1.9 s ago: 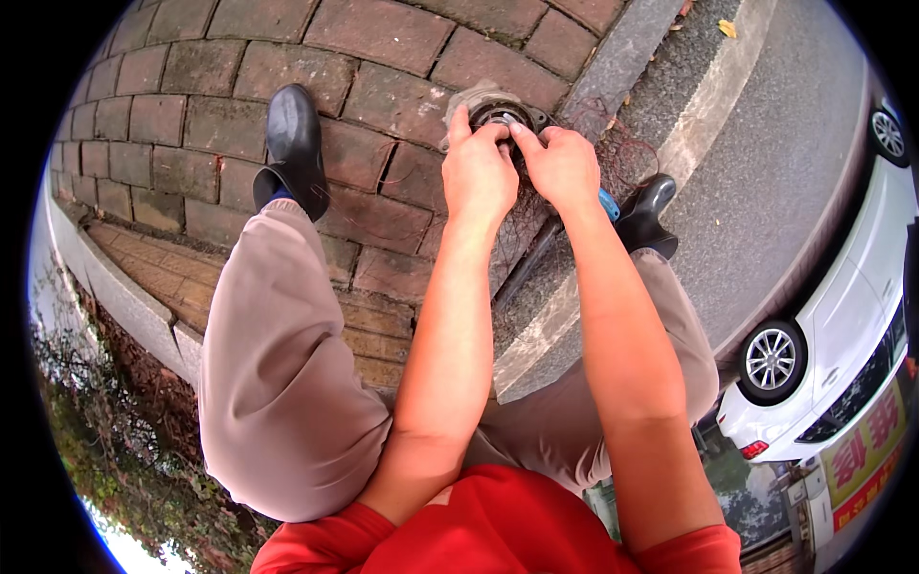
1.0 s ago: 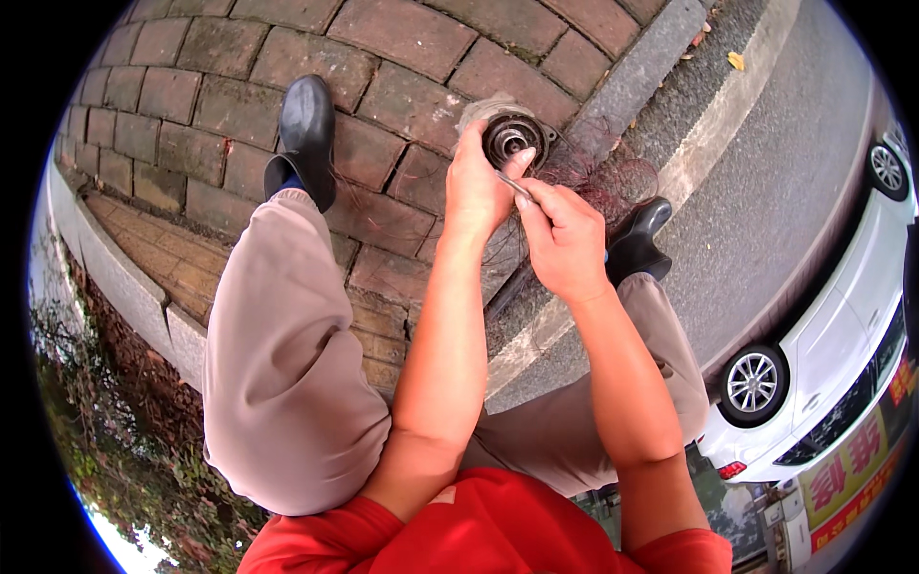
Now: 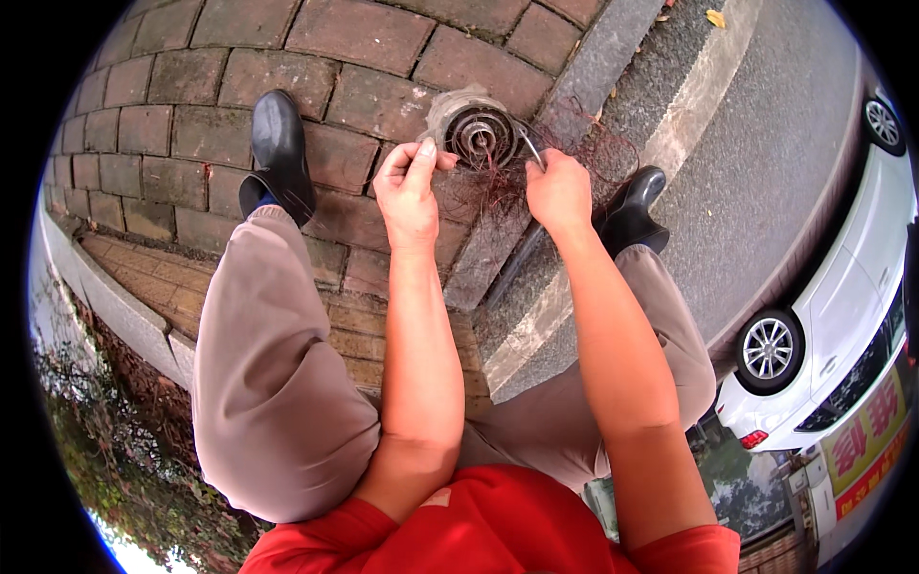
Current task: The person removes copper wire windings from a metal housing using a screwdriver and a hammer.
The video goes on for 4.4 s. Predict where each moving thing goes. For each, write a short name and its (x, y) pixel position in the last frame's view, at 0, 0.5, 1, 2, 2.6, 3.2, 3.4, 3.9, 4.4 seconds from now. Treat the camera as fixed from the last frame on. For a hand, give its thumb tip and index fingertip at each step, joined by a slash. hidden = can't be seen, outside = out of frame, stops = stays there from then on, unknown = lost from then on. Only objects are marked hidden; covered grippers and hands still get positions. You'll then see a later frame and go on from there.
blue-handled screwdriver: (554, 188) (532, 183) (528, 182) (540, 189) (536, 164) (536, 153) (536, 164) (540, 175) (533, 192)
tangle of copper wire: (528, 172) (509, 182) (516, 186) (516, 184) (517, 181) (510, 185) (511, 189) (513, 188) (495, 195)
left hand: (432, 142)/(438, 152) (424, 144)/(427, 160) (429, 142)/(426, 163) (431, 153)/(427, 171) (478, 196)/(476, 179) (468, 174)/(438, 156) (463, 165)/(433, 132) (467, 171)/(442, 118) (471, 172)/(447, 121)
right hand: (532, 164)/(539, 167) (510, 129)/(509, 146) (505, 131)/(506, 145) (521, 133)/(519, 159) (500, 133)/(513, 140) (514, 120)/(514, 130) (517, 113)/(513, 120) (523, 122)/(518, 136) (491, 169)/(495, 171)

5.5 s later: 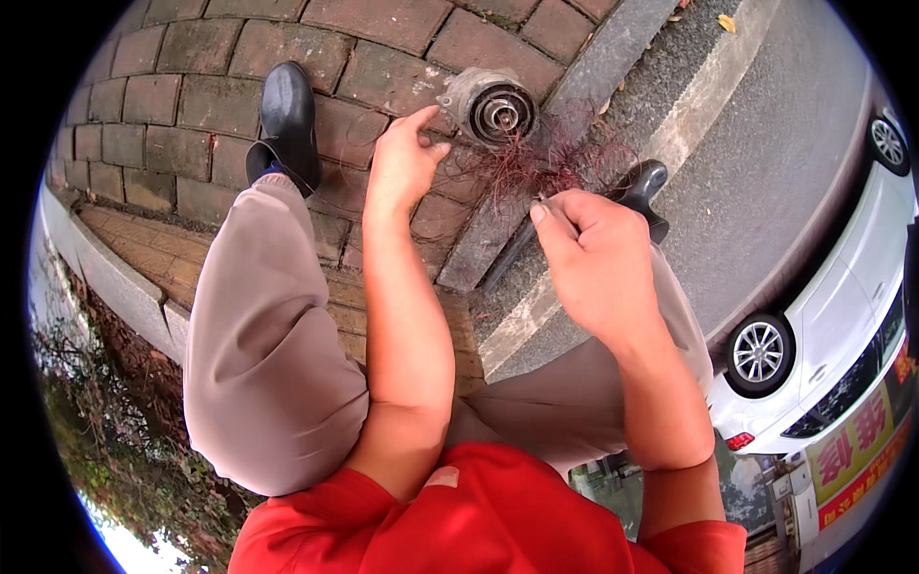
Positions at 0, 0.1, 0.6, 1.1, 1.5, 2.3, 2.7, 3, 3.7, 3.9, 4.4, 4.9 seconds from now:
blue-handled screwdriver: (582, 244) (557, 265) (597, 299) (720, 347) (700, 353) (680, 296) (627, 199) (551, 171) (537, 173) (536, 168) (554, 162) (545, 169)
round metal housing: (492, 109) (496, 109) (493, 109) (492, 111) (494, 108) (498, 108) (498, 108) (495, 108) (511, 115) (502, 109) (510, 107) (493, 113)
tangle of copper wire: (546, 166) (546, 169) (549, 173) (560, 174) (561, 173) (554, 177) (541, 179) (523, 177) (535, 170) (524, 166) (531, 167) (514, 176)
left hand: (455, 147)/(446, 104) (472, 114)/(466, 77) (476, 112)/(471, 83) (480, 118)/(475, 86) (495, 141)/(488, 102) (515, 120)/(509, 115) (504, 126)/(504, 128) (514, 123)/(501, 138) (508, 64)/(519, 90) (491, 83)/(505, 112) (480, 271)/(443, 266) (345, 102)/(323, 106)
right hand: (542, 221)/(557, 236) (522, 242)/(538, 250) (567, 268)/(572, 267) (738, 320)/(722, 312) (686, 380)/(680, 351) (632, 300)/(624, 297) (602, 141)/(597, 144) (534, 123)/(535, 135) (529, 109)/(529, 140) (527, 109)/(528, 138) (549, 107)/(551, 132) (527, 114)/(539, 137)

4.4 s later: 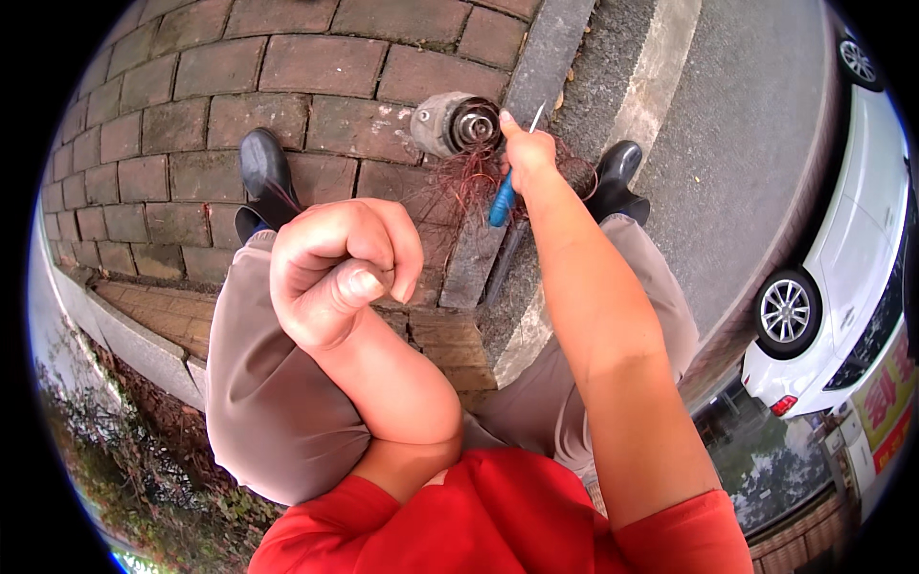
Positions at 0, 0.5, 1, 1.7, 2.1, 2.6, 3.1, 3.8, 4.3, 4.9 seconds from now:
blue-handled screwdriver: (515, 168) (507, 177) (505, 165) (498, 170) (483, 174) (505, 239) (545, 274) (581, 302) (513, 326) (514, 254)
round metal housing: (459, 126) (442, 136) (432, 135) (432, 137) (431, 135) (431, 137) (433, 134) (435, 138) (441, 142) (441, 142)
tangle of copper wire: (481, 179) (479, 191) (484, 189) (477, 195) (462, 192) (491, 176) (495, 180) (513, 178) (522, 181) (504, 215)
left hand: (370, 283)/(366, 286) (297, 162)/(282, 169) (437, 162)/(413, 124) (439, 173)/(419, 118) (439, 175)/(421, 120) (438, 172)/(425, 118) (432, 168)/(419, 118) (427, 161)/(401, 127) (479, 195)/(475, 200) (456, 198)/(460, 197)
right hand: (498, 116)/(506, 140) (477, 129)/(495, 148) (463, 137)/(471, 140) (470, 126)/(472, 136) (443, 139)/(447, 148) (467, 209)/(475, 216) (502, 249)/(505, 257) (535, 290)/(537, 285) (484, 335)/(481, 327) (501, 235)/(490, 207)

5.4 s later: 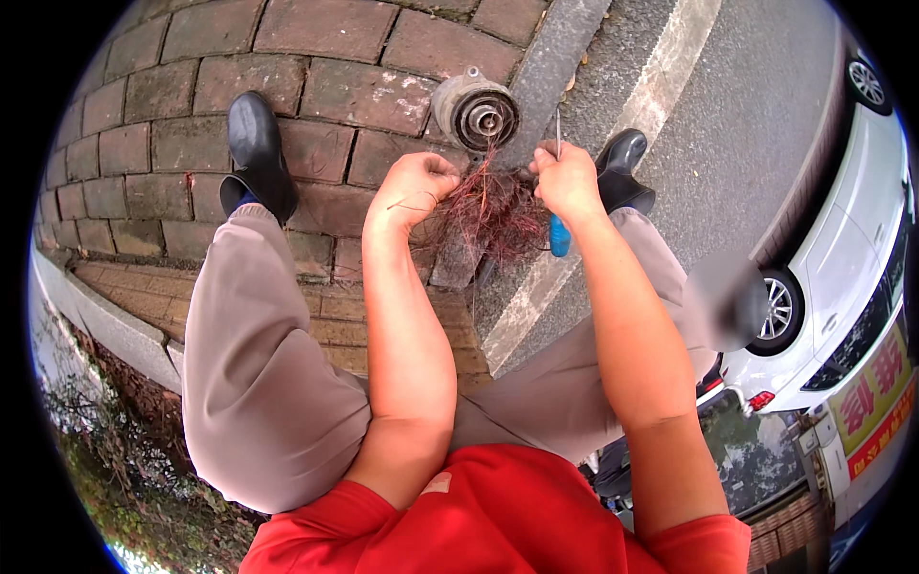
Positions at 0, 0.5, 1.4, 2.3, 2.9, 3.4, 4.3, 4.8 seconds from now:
blue-handled screwdriver: (559, 189) (516, 184) (516, 181) (527, 172) (525, 180) (538, 178) (527, 168) (548, 236)
round metal housing: (477, 112) (478, 114) (486, 109) (479, 109) (480, 111) (478, 113) (478, 113) (486, 128)
tangle of copper wire: (497, 212) (477, 203) (497, 198) (482, 205) (497, 214) stops
left hand: (454, 176)/(451, 180) (441, 134)/(449, 140) (492, 126)/(485, 149) (429, 123)/(438, 140) (473, 124)/(435, 94) (470, 125)/(437, 99) (473, 125)/(441, 100) (450, 152)/(443, 121)
right hand: (538, 151)/(537, 157) (506, 125)/(498, 150) (507, 121)/(496, 147) (520, 121)/(520, 127) (525, 128)/(519, 140) (521, 131)/(518, 153) (502, 119)/(508, 157) (504, 208)/(520, 225)

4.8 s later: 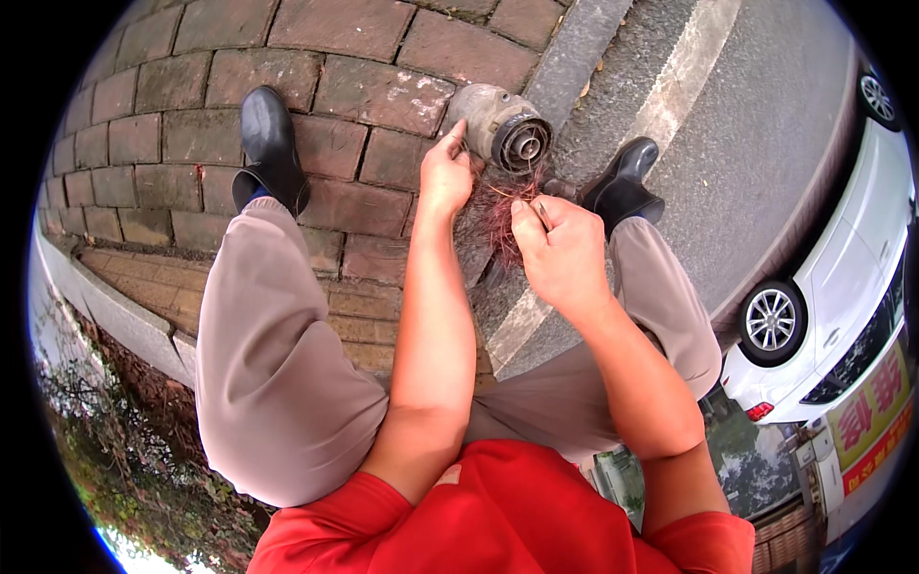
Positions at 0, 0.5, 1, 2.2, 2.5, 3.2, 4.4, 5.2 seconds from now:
blue-handled screwdriver: (560, 244) (542, 210) (531, 189) (519, 193) (521, 192) (530, 182) (535, 182) (546, 179)
round metal housing: (501, 131) (489, 118) (482, 119) (477, 118) (480, 117) (484, 117) (485, 119) (493, 116)
tangle of copper wire: (510, 218) (494, 212) (500, 205) (504, 213) (490, 200) (479, 199) (500, 210) (505, 213)
left hand: (464, 153)/(458, 121) (479, 143)/(481, 127) (441, 91)/(462, 123) (436, 119)/(446, 153) (392, 113)/(397, 147) (437, 159)/(436, 164) (471, 143)/(458, 106) (482, 140)/(467, 103)
right hand: (518, 214)/(532, 232) (510, 157)/(517, 182) (519, 138)/(513, 158) (508, 139)/(501, 163) (510, 138)/(508, 162) (513, 140)/(515, 151) (531, 130)/(526, 138) (537, 123)/(532, 132)

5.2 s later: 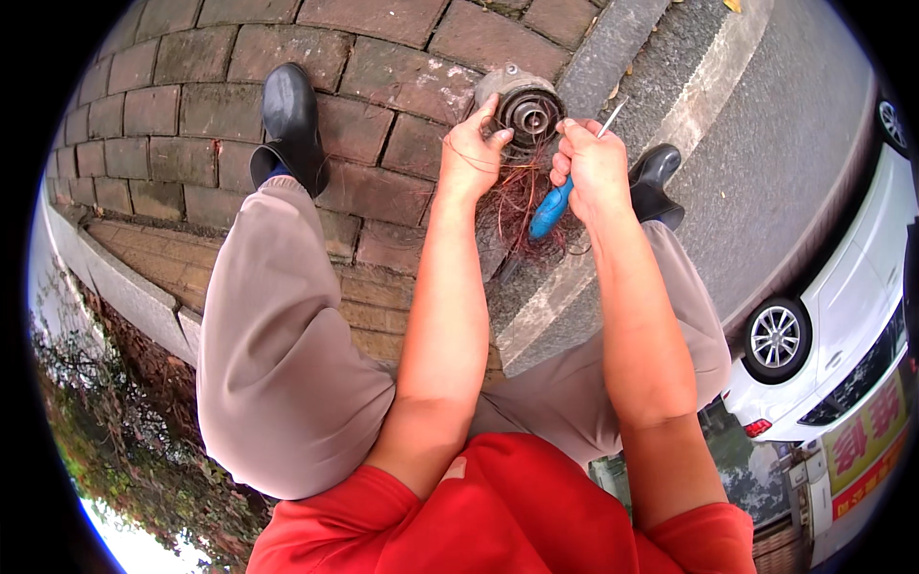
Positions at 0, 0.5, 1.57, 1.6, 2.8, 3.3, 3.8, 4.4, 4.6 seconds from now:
tangle of copper wire: (528, 208) (523, 195) (541, 211) (542, 212) (548, 226) (510, 192) (525, 205) (529, 210) (535, 207)
left hand: (507, 133)/(494, 96) (456, 100)/(443, 70) (530, 136)/(494, 85) (530, 135)/(494, 85) (558, 212)/(564, 168) (408, 168)/(399, 50) (527, 116)/(511, 119) (533, 115)/(526, 117) (538, 129)/(531, 133)
right hand: (565, 120)/(560, 128) (571, 142)/(568, 152) (570, 124)/(568, 136) (573, 125)/(570, 137) (554, 122)/(558, 132) (545, 143)/(547, 151) (536, 135)/(537, 146) (541, 132)/(541, 144) (562, 129)/(560, 139)

